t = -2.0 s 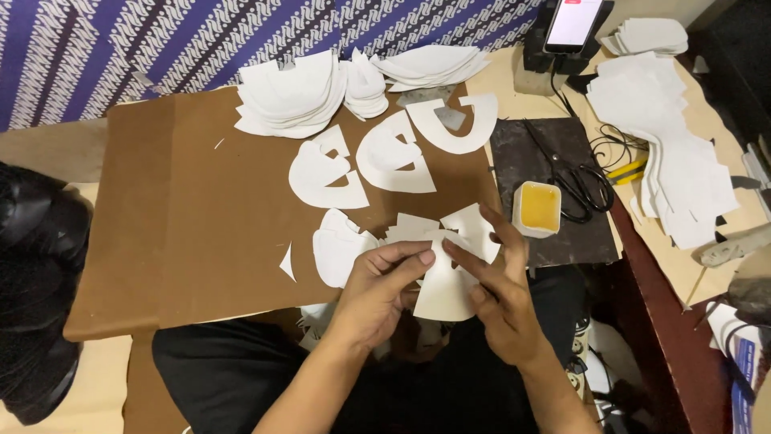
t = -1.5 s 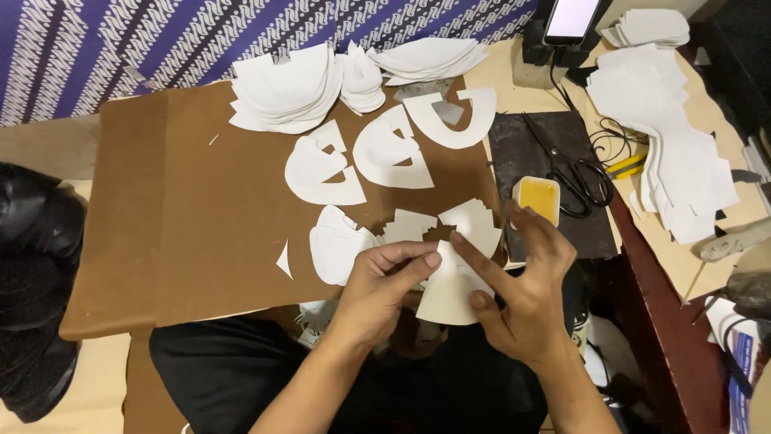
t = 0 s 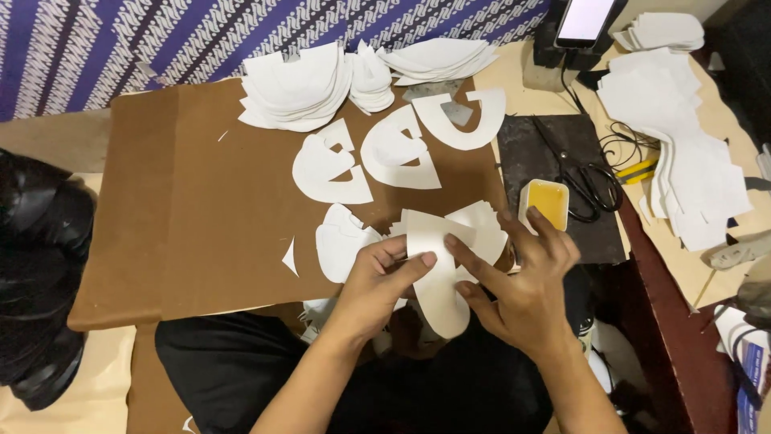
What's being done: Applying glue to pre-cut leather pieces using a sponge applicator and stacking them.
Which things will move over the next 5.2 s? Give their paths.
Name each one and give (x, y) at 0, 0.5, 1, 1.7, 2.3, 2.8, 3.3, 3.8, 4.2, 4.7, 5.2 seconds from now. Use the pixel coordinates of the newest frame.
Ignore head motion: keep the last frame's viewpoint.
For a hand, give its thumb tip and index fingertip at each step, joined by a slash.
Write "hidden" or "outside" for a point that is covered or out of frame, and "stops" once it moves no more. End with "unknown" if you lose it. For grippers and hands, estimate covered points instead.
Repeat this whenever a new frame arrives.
white U-shaped leather piece: (441, 277) (443, 283) (437, 271) (437, 274) (431, 277) (427, 267) (413, 258) (419, 261) (421, 263) (436, 258) (423, 251)
left hand: (433, 255)/(446, 246) (432, 250)/(447, 244) (424, 241)/(437, 224) (430, 259)/(437, 230) (422, 251)/(429, 228) (415, 242)/(426, 222) (400, 245)/(392, 208) (406, 246)/(404, 209) (408, 247)/(410, 213) (433, 262)/(438, 232) (420, 249)/(431, 233)
right hand: (459, 279)/(452, 240) (479, 285)/(451, 250) (453, 285)/(458, 243) (469, 287)/(446, 253) (470, 319)/(448, 274) (454, 293)/(468, 253) (547, 223)/(567, 196) (555, 220)/(559, 202) (543, 242)/(558, 233) (500, 273)/(454, 226) (491, 286)/(440, 268)

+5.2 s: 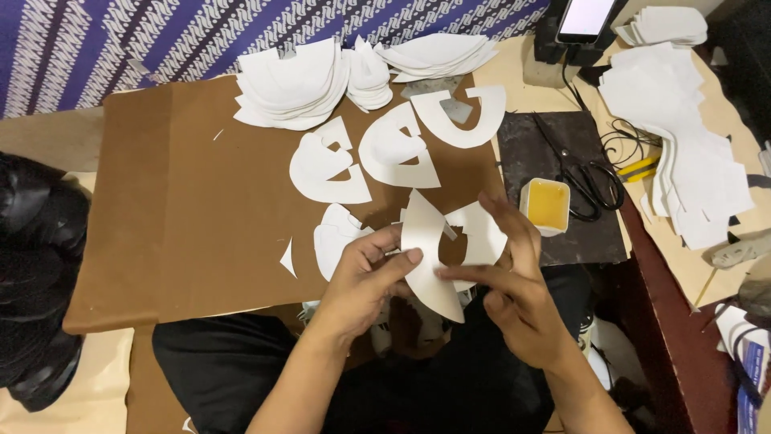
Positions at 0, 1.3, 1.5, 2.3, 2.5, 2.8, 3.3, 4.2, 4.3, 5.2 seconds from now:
white U-shaped leather piece: (423, 253) (434, 253) (429, 255) (435, 251) (427, 250) (429, 253) (427, 247) (429, 238) (432, 244) (430, 247)
left hand: (420, 251)/(431, 235) (431, 262)/(442, 246) (420, 249)/(433, 233) (434, 270)/(445, 254) (424, 260)/(436, 246) (432, 277)/(441, 250) (427, 262)/(434, 238) (432, 268)/(446, 240) (431, 269)/(444, 242) (425, 269)/(436, 264)
right hand: (493, 292)/(440, 271) (445, 299)/(440, 262) (442, 307)/(437, 277) (442, 307)/(449, 252) (444, 311)/(440, 278) (444, 311)/(446, 256) (447, 309)/(443, 278) (460, 323)/(445, 290) (474, 304)/(464, 286) (442, 324)/(441, 276)

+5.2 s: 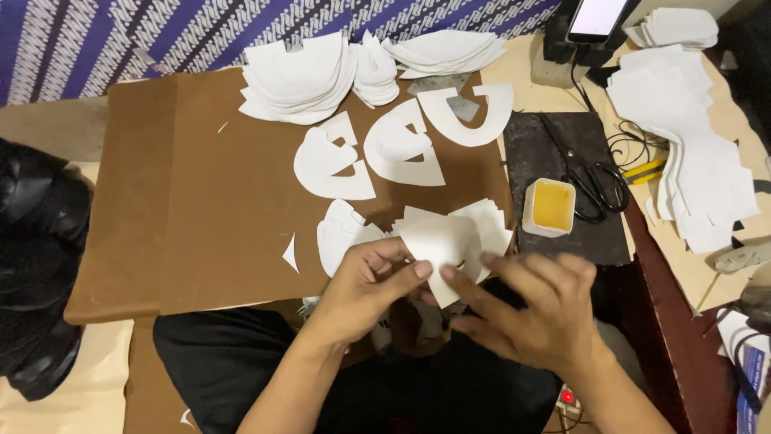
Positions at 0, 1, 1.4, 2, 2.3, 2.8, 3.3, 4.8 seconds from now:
white U-shaped leather piece: (436, 244) (440, 261) (510, 205) (515, 160) (506, 175) (499, 186) stops
white rounded notched leather piece: (339, 239) (339, 239) (339, 239) (339, 239) (339, 239) (339, 239) (352, 245) (402, 233)
left hand: (432, 266)/(443, 261) (416, 272)/(430, 259) (418, 210)/(446, 273) (471, 152)/(467, 156) (476, 169)/(465, 170) (433, 195)/(426, 191) (356, 241)/(321, 218) (405, 230)/(406, 208)
right hand: (447, 321)/(447, 273) (518, 294)/(531, 235) (520, 201)/(568, 133) (555, 123)/(603, 77) (540, 148)/(574, 95) (561, 157)/(595, 121) (533, 220)/(550, 210) (522, 265)/(521, 241)

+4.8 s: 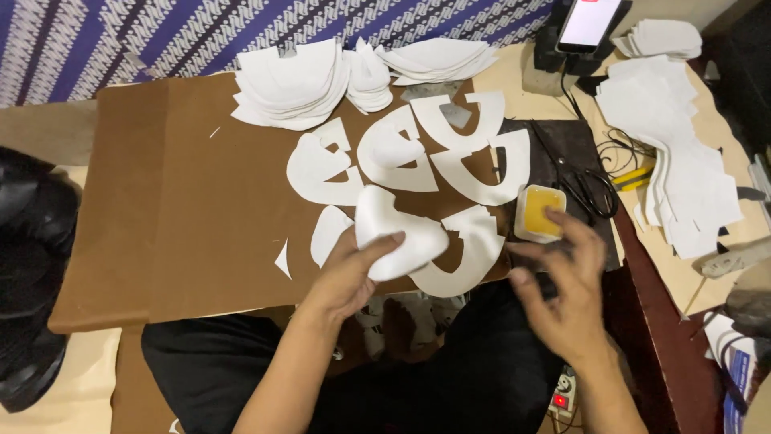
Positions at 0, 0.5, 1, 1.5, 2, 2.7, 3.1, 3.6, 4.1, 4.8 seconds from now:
white rounded notched leather piece: (398, 241) (421, 266) (414, 265) (408, 255) (422, 276) (424, 325) (423, 308) (418, 277) (420, 266) (423, 336)
left hand: (401, 237)/(401, 215) (427, 281)/(439, 255) (423, 279)/(441, 240) (419, 258)/(415, 223) (368, 263)/(388, 234) (439, 304)/(453, 294) (432, 280)/(440, 279) (413, 249)/(425, 232) (399, 251)/(400, 229) (434, 308)/(454, 300)
right hand: (516, 272)/(514, 249) (489, 280)/(468, 275) (490, 278)/(467, 274) (489, 273)/(468, 249) (476, 277)/(511, 225) (479, 287)/(458, 261) (484, 291)/(458, 275) (490, 297)/(465, 277) (459, 302)/(513, 243) (472, 319)/(451, 282)

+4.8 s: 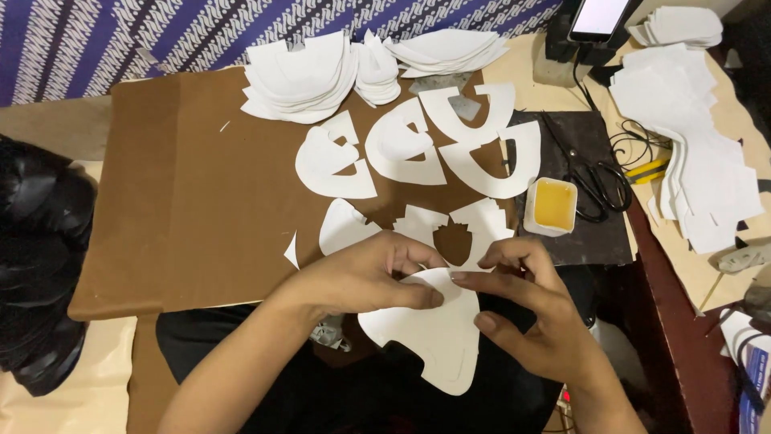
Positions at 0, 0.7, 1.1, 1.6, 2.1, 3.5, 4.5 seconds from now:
white rounded notched leather piece: (431, 328) (438, 313) (436, 310) (424, 269) (432, 277) (438, 267) (439, 307)
left hand: (442, 301)/(462, 293) (448, 279)/(452, 274) (446, 281)/(445, 281) (424, 254)/(428, 256) (440, 255)/(443, 259) (448, 245)/(451, 243) (461, 286)/(470, 269)
right hand: (481, 312)/(460, 275) (500, 294)/(472, 273) (496, 280)/(480, 266) (538, 226)/(550, 204) (553, 232)/(554, 227) (498, 287)/(491, 284) (495, 282)/(485, 271)

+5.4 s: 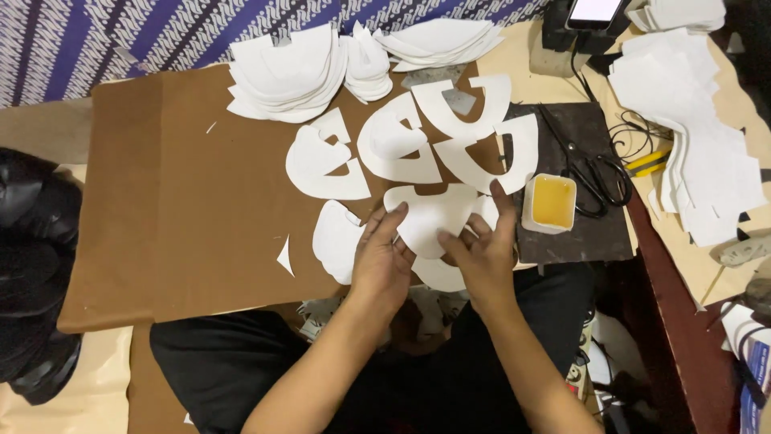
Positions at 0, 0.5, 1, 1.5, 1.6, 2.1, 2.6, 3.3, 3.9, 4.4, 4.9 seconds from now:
white rounded notched leather piece: (430, 219) (465, 108) stops
white rounded notched leather piece: (337, 244) (337, 244) (337, 244) (352, 253) (353, 254) (346, 256) (336, 285) hidden hidden hidden hidden
left hand: (405, 206)/(400, 203) (332, 237)/(323, 222) (414, 250)/(413, 240) (355, 237)/(323, 216) (356, 238)/(316, 214) (344, 231)/(319, 208) (363, 248)/(358, 228) (398, 321)/(414, 278) (397, 315)/(395, 266) (396, 328)/(389, 260) (392, 323)/(386, 263)
right hand: (443, 237)/(498, 185) (482, 103)/(514, 82) (512, 149)/(546, 112) (532, 220)/(552, 209) (533, 218)/(550, 211) (555, 235)/(571, 207) (549, 239)/(574, 228) (443, 297)/(478, 251) (451, 324)/(438, 304) (454, 328)/(432, 310) (454, 319)/(426, 304)

